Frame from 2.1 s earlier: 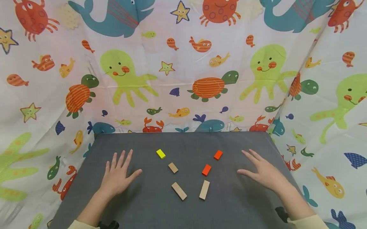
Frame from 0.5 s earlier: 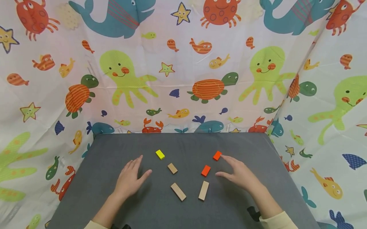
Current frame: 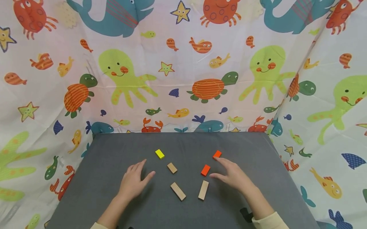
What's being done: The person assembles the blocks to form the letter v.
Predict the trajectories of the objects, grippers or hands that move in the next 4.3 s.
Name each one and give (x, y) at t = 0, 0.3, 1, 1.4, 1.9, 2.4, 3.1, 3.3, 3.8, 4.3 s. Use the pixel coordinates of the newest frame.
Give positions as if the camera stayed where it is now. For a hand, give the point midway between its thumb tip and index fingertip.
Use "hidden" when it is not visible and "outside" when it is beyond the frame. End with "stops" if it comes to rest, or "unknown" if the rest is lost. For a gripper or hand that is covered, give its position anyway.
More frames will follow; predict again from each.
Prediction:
long plain wooden block: (178, 191) (178, 191) (178, 191) (178, 191) (178, 191) (178, 190) (182, 183) stops
long plain wooden block: (204, 190) (204, 190) (204, 190) (204, 190) (204, 190) (204, 189) (203, 188) (203, 188) (198, 183) (196, 182)
left hand: (152, 165) (154, 165) (170, 173) (178, 180) (182, 190) (181, 189) (185, 182) stops
right hand: (213, 166) (212, 167) (203, 172) (203, 175) (203, 182) (203, 189) (205, 190) (204, 189) (199, 183) (197, 183)

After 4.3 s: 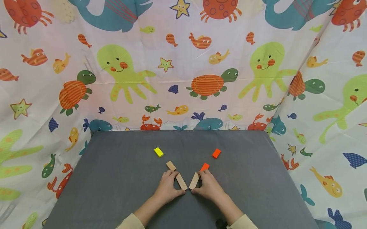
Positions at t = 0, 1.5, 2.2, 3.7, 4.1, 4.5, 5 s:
right hand: (196, 182) (200, 170) (204, 166) (206, 168) (205, 168) (204, 166) (202, 166)

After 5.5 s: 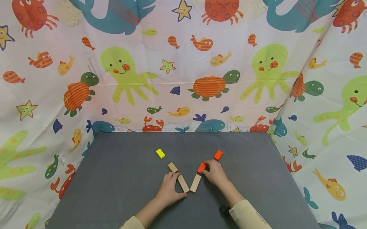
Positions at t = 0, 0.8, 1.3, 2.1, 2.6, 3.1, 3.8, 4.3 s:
right hand: (203, 167) (202, 168) (202, 169) (205, 161) (211, 155) (219, 152) (220, 155) (220, 155)

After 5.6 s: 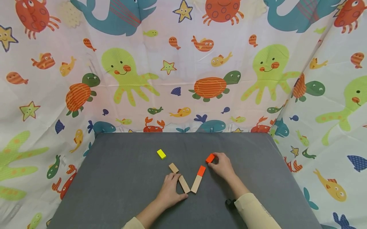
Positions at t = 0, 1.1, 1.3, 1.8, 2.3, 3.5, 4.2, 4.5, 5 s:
left hand: (187, 184) (187, 184) (186, 184) (187, 184) (187, 184) (181, 172) (176, 166) stops
right hand: (212, 158) (208, 161) (208, 160) (208, 160) (207, 160) (205, 163) stops

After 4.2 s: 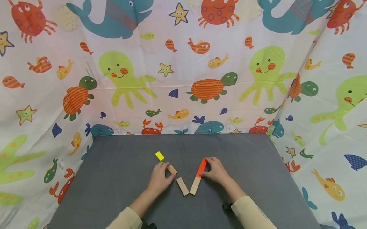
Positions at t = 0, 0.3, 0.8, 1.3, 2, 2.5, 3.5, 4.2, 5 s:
left hand: (175, 168) (175, 168) (175, 169) (175, 169) (177, 170) (178, 171) (178, 171) (174, 164) (164, 156)

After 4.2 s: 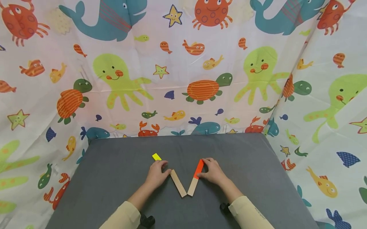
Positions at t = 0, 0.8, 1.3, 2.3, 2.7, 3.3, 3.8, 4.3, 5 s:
small yellow block: (157, 157) (157, 158) (156, 157) (162, 159) (164, 161) (166, 163) (167, 164) (168, 165) hidden
left hand: (171, 166) (161, 158) (158, 157) (165, 159) (166, 161) (168, 162) stops

